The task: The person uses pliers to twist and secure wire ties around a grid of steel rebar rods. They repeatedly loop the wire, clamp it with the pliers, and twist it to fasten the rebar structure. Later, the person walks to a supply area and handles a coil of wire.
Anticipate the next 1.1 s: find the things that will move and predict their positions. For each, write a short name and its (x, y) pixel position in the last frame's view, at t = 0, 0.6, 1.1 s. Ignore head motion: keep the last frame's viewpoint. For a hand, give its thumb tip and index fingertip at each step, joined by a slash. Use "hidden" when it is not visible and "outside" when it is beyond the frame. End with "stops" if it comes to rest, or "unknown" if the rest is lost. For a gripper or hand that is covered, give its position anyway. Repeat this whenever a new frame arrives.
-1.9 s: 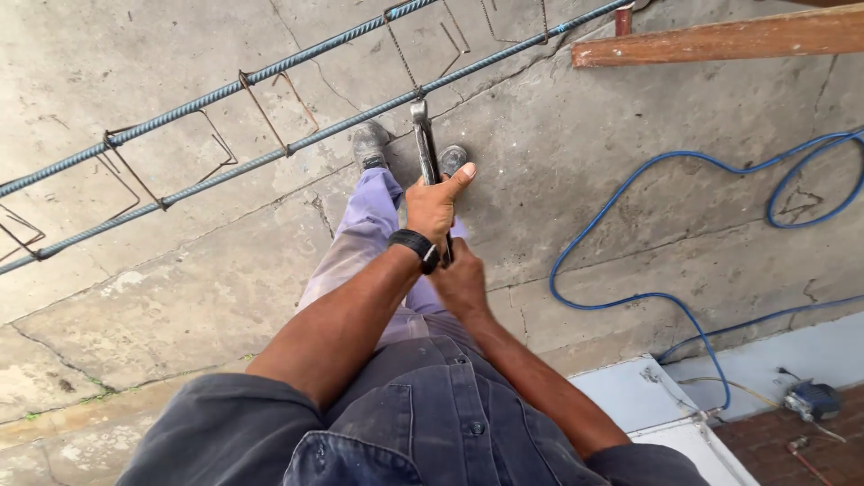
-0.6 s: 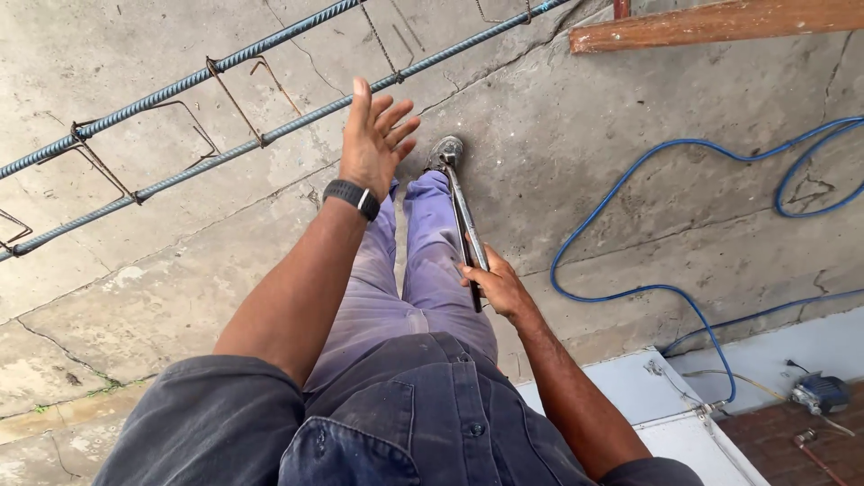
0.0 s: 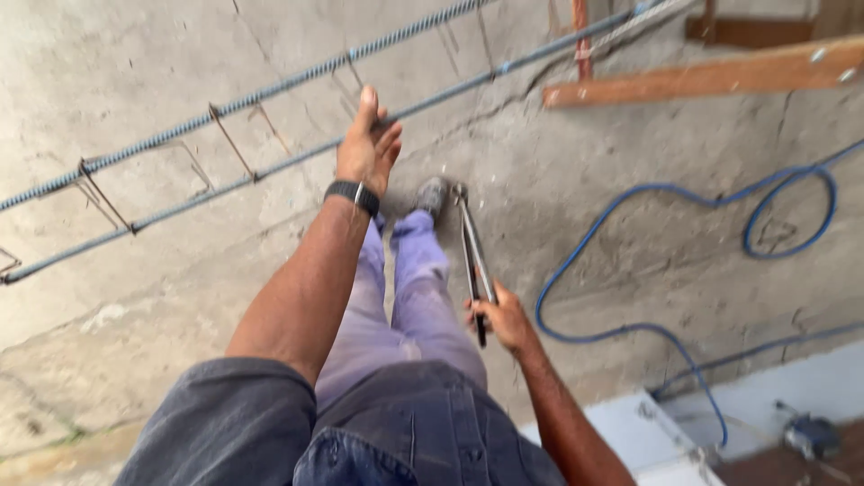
long steel pliers: (473, 254) (417, 217) (379, 178)
left hand: (367, 95)/(386, 108) (356, 104)/(392, 115) (374, 114)/(397, 116)
right hand: (477, 306)/(475, 276) (441, 287)/(429, 248) (396, 225)/(377, 202)

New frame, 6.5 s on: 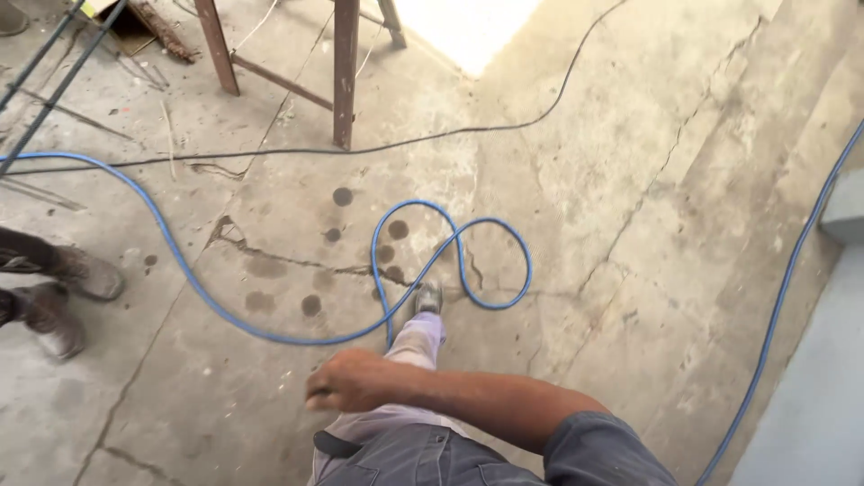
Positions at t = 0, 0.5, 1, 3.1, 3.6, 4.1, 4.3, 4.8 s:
left hand: (290, 482)/(288, 483) (362, 194)/(357, 200) (412, 46)/(406, 58) unknown
right hand: (314, 404)/(317, 403) (632, 252)/(636, 258) (595, 86)/(597, 99) outside outside outside outside outside

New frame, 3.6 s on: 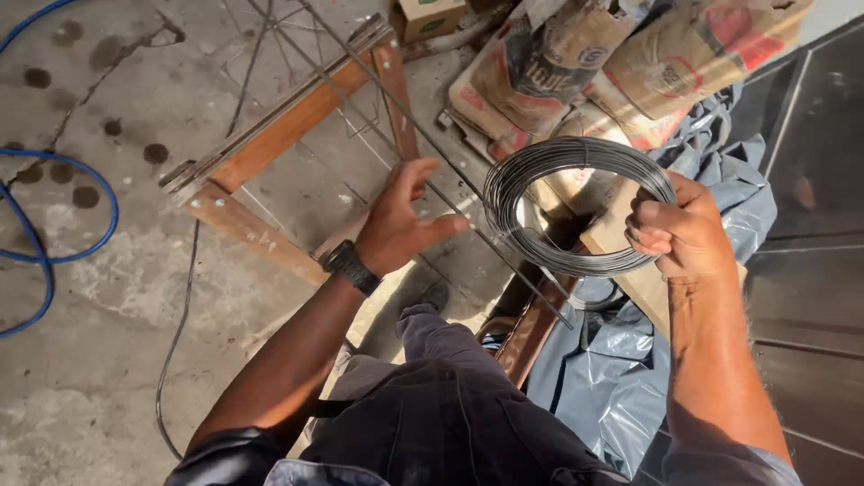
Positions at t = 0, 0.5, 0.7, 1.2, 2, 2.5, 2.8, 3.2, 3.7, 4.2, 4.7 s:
coil of dark wire: (578, 207) (421, 223) (330, 232) hidden hidden hidden hidden hidden hidden hidden hidden
left hand: (466, 222)/(440, 161) (327, 341)/(303, 343) (301, 381)/(279, 383) (283, 382)/(255, 389) (282, 322)/(271, 320) (288, 398)/(247, 379) (266, 406)/(221, 389) outside outside (200, 298)/(227, 298) (265, 363)/(248, 341)
right hand: (640, 212)/(644, 204) (400, 259)/(367, 249) (313, 311)/(319, 325) (299, 300)/(293, 298) (358, 281)/(354, 263) (372, 385)/(351, 369) (362, 333)/(348, 333) (335, 203)/(335, 196) (195, 409)/(139, 366) (229, 319)/(209, 302) (185, 305)/(205, 302)

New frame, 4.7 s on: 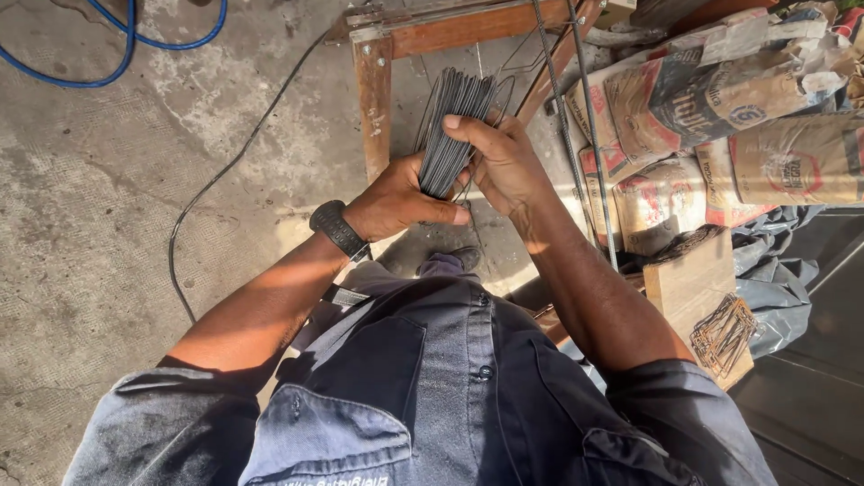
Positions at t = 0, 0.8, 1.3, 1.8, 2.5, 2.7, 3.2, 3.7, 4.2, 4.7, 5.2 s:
left hand: (472, 212)/(460, 186) (435, 171)/(432, 189) (405, 121)/(394, 128) (307, 69)/(315, 109) (341, 90)/(333, 133) (368, 96)/(351, 134) (406, 124)/(369, 169) (414, 136)/(390, 166) (376, 124)/(358, 163) (304, 126)/(302, 149) (249, 118)/(257, 136)
right hand: (443, 122)/(450, 130) (449, 190)/(450, 180) (436, 221)/(434, 175) (473, 240)/(455, 241) (411, 199)/(422, 183) (408, 181)/(403, 229) (436, 159)/(428, 172) (424, 140)/(422, 126) (445, 148)/(457, 149) (458, 183)/(455, 170) (519, 88)/(502, 82)

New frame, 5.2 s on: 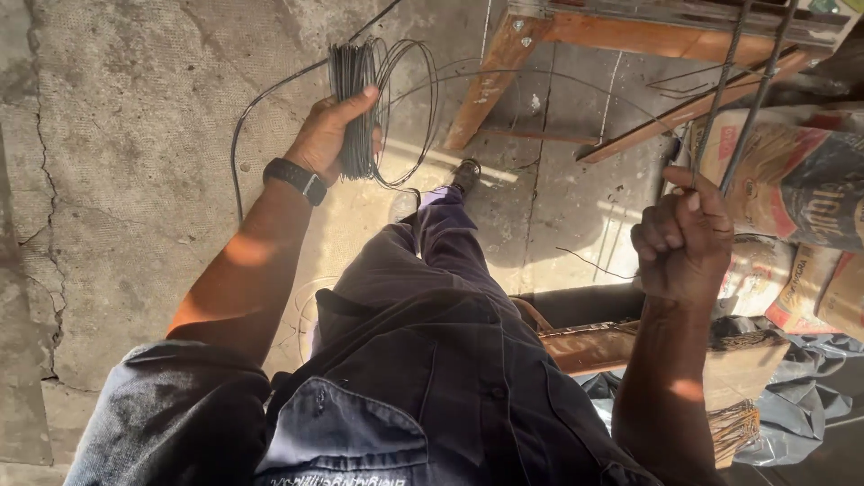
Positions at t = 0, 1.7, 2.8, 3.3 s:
left hand: (374, 91)/(373, 106) (346, 51)/(307, 29) outside outside

